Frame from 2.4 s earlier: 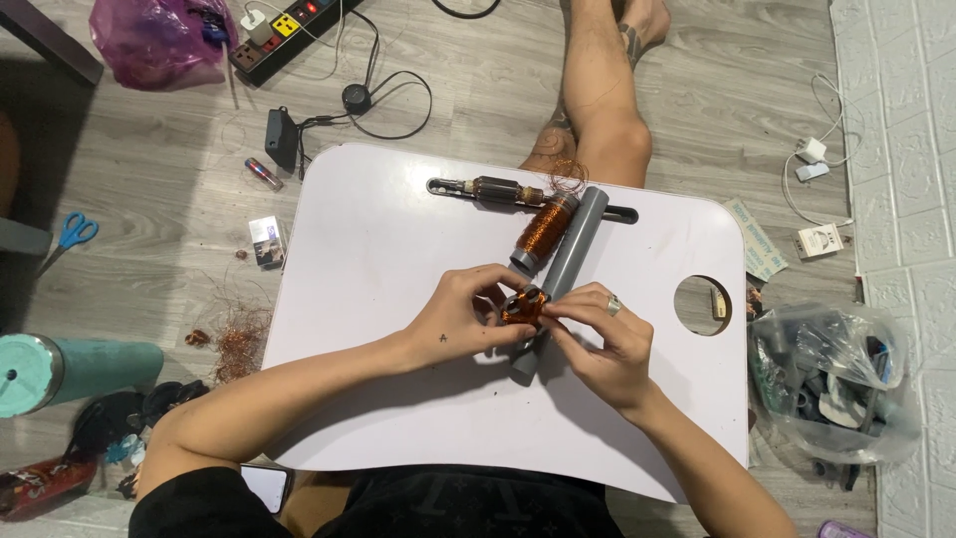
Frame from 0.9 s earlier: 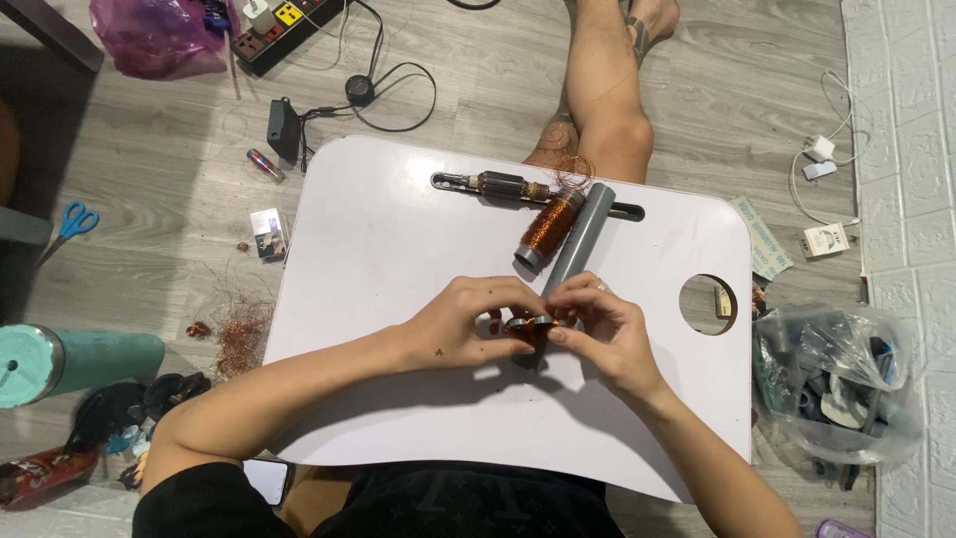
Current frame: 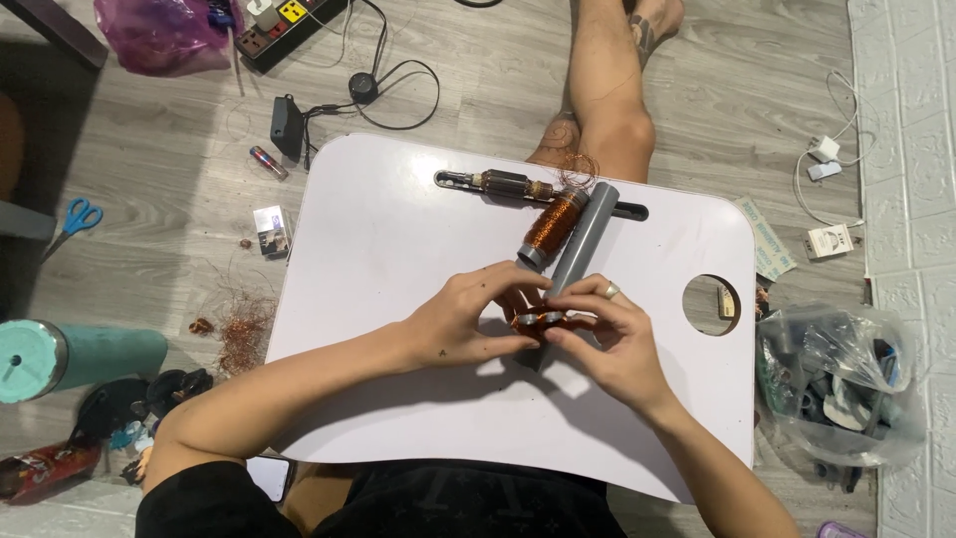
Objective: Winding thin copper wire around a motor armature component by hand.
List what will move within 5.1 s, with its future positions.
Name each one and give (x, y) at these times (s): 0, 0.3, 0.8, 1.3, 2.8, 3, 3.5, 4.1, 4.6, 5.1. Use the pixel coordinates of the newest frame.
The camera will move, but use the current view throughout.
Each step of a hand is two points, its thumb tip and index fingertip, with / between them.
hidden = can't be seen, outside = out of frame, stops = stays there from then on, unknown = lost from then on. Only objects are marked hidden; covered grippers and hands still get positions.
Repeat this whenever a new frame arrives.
small copper-wound motor coil: (535, 320) (537, 310) (527, 299) (499, 281) (270, 268) (258, 255) (195, 235) (191, 240) (196, 242) (186, 250)
left hand: (537, 335)/(550, 281) (542, 336)/(553, 288) (531, 321)/(546, 276) (508, 295)/(523, 253) (285, 282)/(268, 254) (281, 264)/(263, 240) (209, 229)/(188, 226) (203, 235)/(177, 236) (204, 239)/(178, 238) (196, 252)/(164, 246)
right hand: (542, 334)/(544, 301) (562, 314)/(556, 300) (656, 217)/(658, 219) (620, 94)/(660, 77) (641, 97)/(664, 108) (640, 106)/(671, 114) (624, 13)/(639, 55) (632, 31)/(609, 64) (660, 8)/(630, 32) (723, 8)/(701, 1)

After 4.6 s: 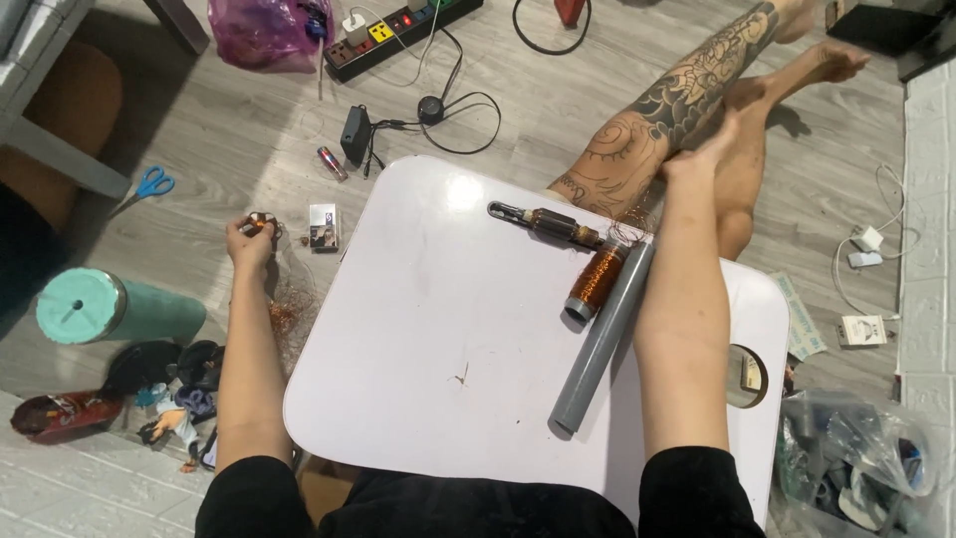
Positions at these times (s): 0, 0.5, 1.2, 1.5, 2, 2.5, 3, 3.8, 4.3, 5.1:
long gray PVC pipe: (603, 336) (603, 336) (603, 336) (677, 370) (681, 372) (676, 374) (683, 372) (676, 364) (682, 360) (743, 410)
left hand: (268, 226)/(244, 220) (262, 237)/(235, 226) (583, 336)/(603, 289) (638, 431)/(704, 414) (644, 431)/(704, 415) (641, 428)/(696, 413) (647, 420)/(699, 410) (645, 416)/(698, 402) (652, 422)/(706, 411) (655, 431)/(736, 477)
right hand: (743, 94)/(705, 108) (800, 102)/(778, 92) (783, 460)/(786, 449) (797, 537)/(764, 491) outside outside outside outside/(712, 523) (874, 490)/(857, 468) (751, 446)/(705, 400)

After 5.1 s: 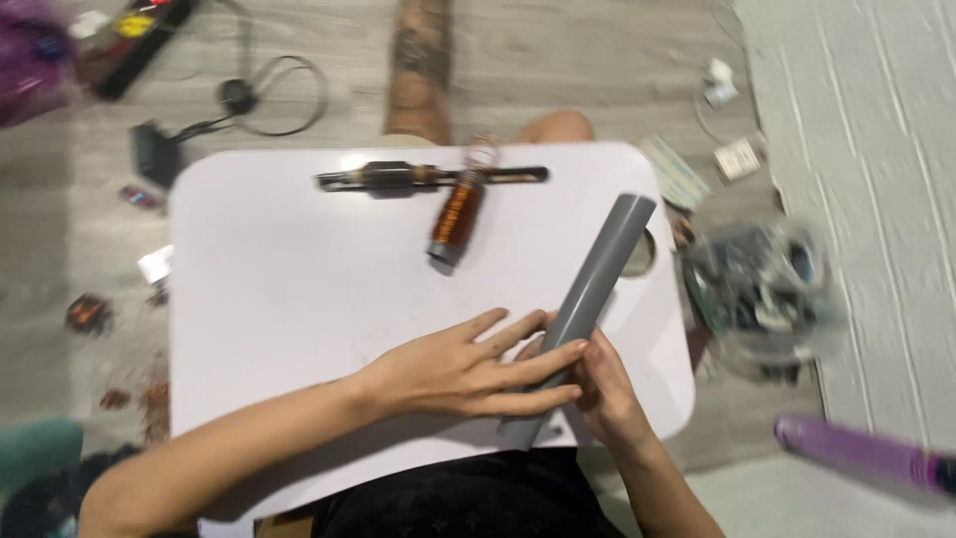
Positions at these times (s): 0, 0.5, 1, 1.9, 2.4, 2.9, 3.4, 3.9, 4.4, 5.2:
long gray PVC pipe: (580, 315) (903, 347) (783, 296) (745, 322) stops
gray tube spool of copper wire: (456, 218) (456, 218) (456, 218) (466, 261) (470, 297) (476, 281) (450, 264) (408, 231) (368, 220) (401, 237)
left hand: (508, 370)/(574, 388) (483, 286)/(497, 279) (449, 260)/(462, 252) (438, 297)/(442, 276) (445, 324)/(459, 283) (450, 306)/(453, 260) (418, 290)/(440, 243) (350, 239)/(384, 207) (316, 221)/(352, 193) (380, 254)/(388, 227)
right hand: (590, 349)/(550, 318) (875, 371)/(908, 386) (776, 308)/(804, 294) (482, 282)/(471, 241) (480, 323)/(463, 283) (503, 306)/(466, 279) (474, 289)/(467, 254) (500, 270)/(492, 267) (649, 181)/(659, 172) (531, 242)/(527, 224)

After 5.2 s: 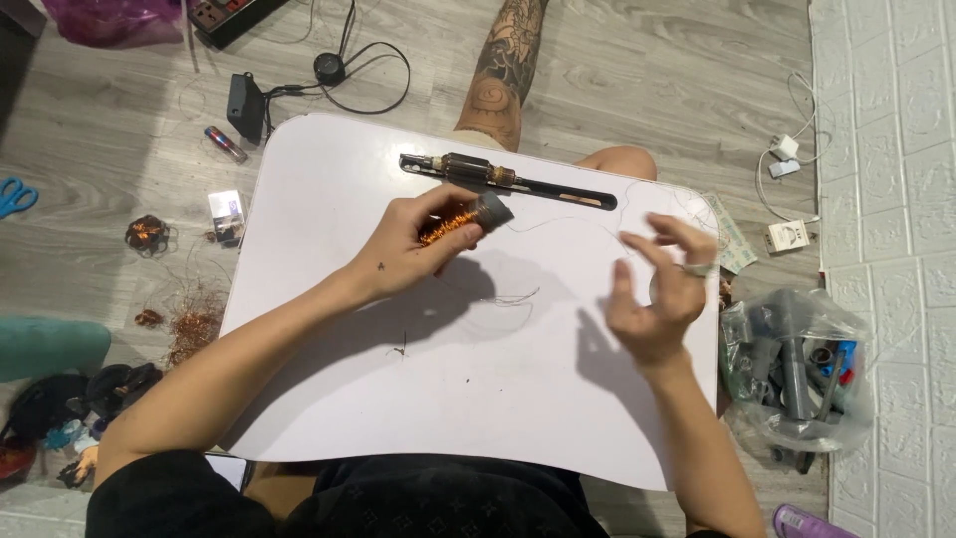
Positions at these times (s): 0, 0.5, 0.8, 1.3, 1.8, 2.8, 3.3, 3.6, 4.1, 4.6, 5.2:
gray tube spool of copper wire: (460, 223) (483, 251) (484, 263) (491, 302) (492, 319) (495, 322) (494, 289) (492, 288) (495, 318) (496, 300) (498, 300)
left hand: (481, 228)/(488, 205) (501, 265)/(511, 237) (497, 270)/(518, 254) (509, 316)/(513, 275) (519, 337)/(529, 305) (514, 342)/(533, 313) (507, 296)/(526, 270) (516, 304)/(533, 262) (517, 336)/(522, 297) (522, 321)/(536, 279) (512, 311)/(532, 287)
right hand: (619, 251)/(620, 233) (529, 277)/(526, 268) (535, 286)/(524, 294) (551, 286)/(546, 295) (540, 296)/(524, 303) (525, 322)/(525, 341) (533, 307)/(531, 313) (528, 314)/(522, 325) (543, 302)/(542, 306) (534, 316)/(527, 330) (546, 312)/(536, 330)

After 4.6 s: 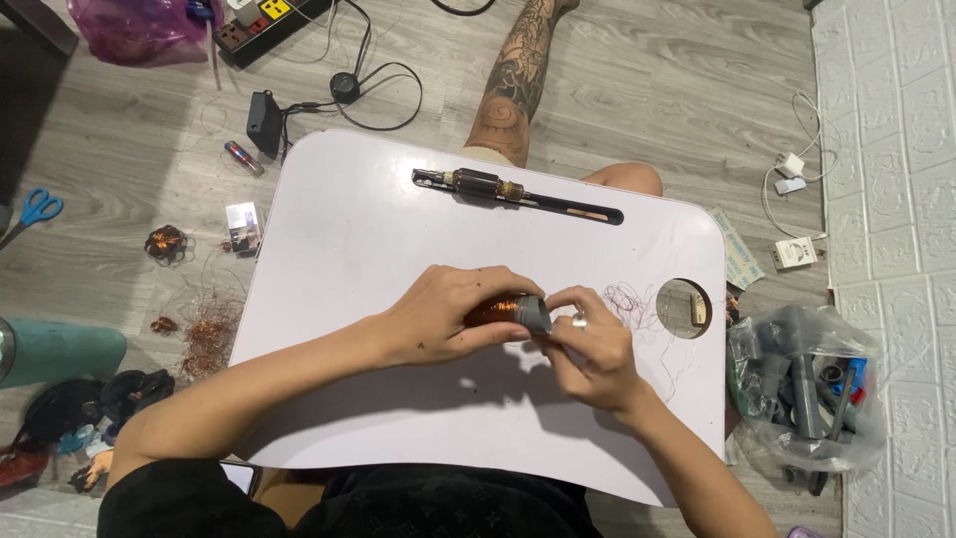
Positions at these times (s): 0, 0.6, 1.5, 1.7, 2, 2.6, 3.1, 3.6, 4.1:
gray tube spool of copper wire: (502, 312) (503, 312) (501, 336) (499, 310) (492, 304) (471, 294) (492, 354) (483, 312) (493, 309)
left hand: (526, 333)/(540, 292) (517, 322)/(537, 301) (512, 347)/(513, 315) (514, 319)/(522, 286) (518, 316)/(520, 282) (502, 307)/(512, 288) (512, 383)/(519, 329) (512, 333)/(506, 297) (513, 334)/(528, 293)
right hand: (538, 329)/(531, 343) (550, 325)/(540, 343) (542, 318)/(546, 331) (538, 337)/(539, 340) (556, 334)/(547, 339) (561, 312)/(551, 315) (538, 307)/(537, 312) (536, 332)/(522, 330) (535, 332)/(543, 333)

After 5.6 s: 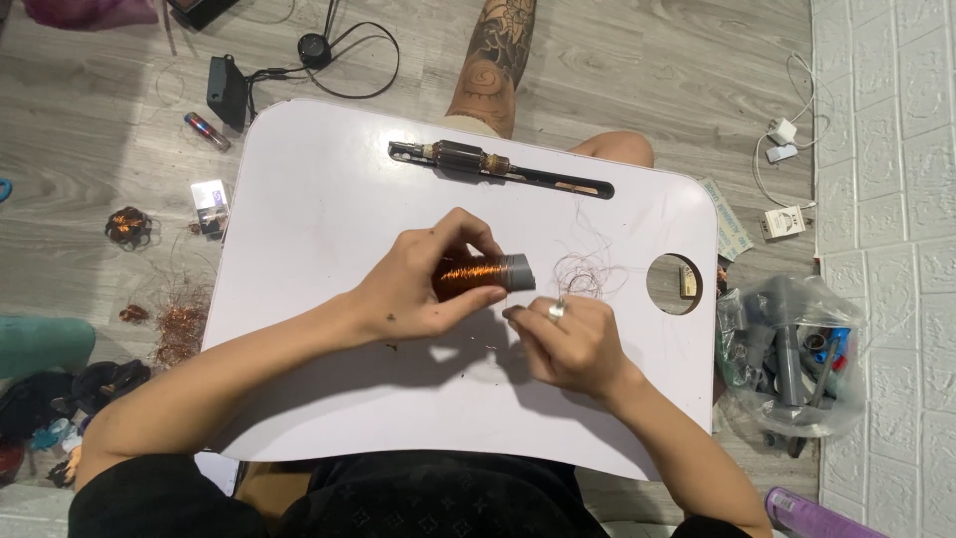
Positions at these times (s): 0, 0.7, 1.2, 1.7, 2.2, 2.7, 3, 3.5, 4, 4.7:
gray tube spool of copper wire: (481, 275) (485, 275) (489, 286) (476, 333) (486, 290) (485, 287) (484, 282) (477, 265) (461, 214) (478, 260)
left hand: (502, 290)/(493, 248) (501, 291)/(500, 233) (487, 301)/(497, 268) (485, 354)/(500, 325) (504, 302)/(509, 265) (481, 294)/(487, 269) (484, 291)/(514, 257) (482, 271)/(499, 238) (475, 224)/(487, 180) (499, 271)/(516, 232)
right hand: (518, 313)/(515, 321) (524, 315)/(516, 317) (526, 308)/(521, 314) (544, 278)/(529, 272) (524, 303)/(516, 307) (513, 287)/(513, 297) (527, 271)/(529, 275) (544, 259)/(549, 266) (545, 280)/(540, 282) (514, 297)/(553, 250)

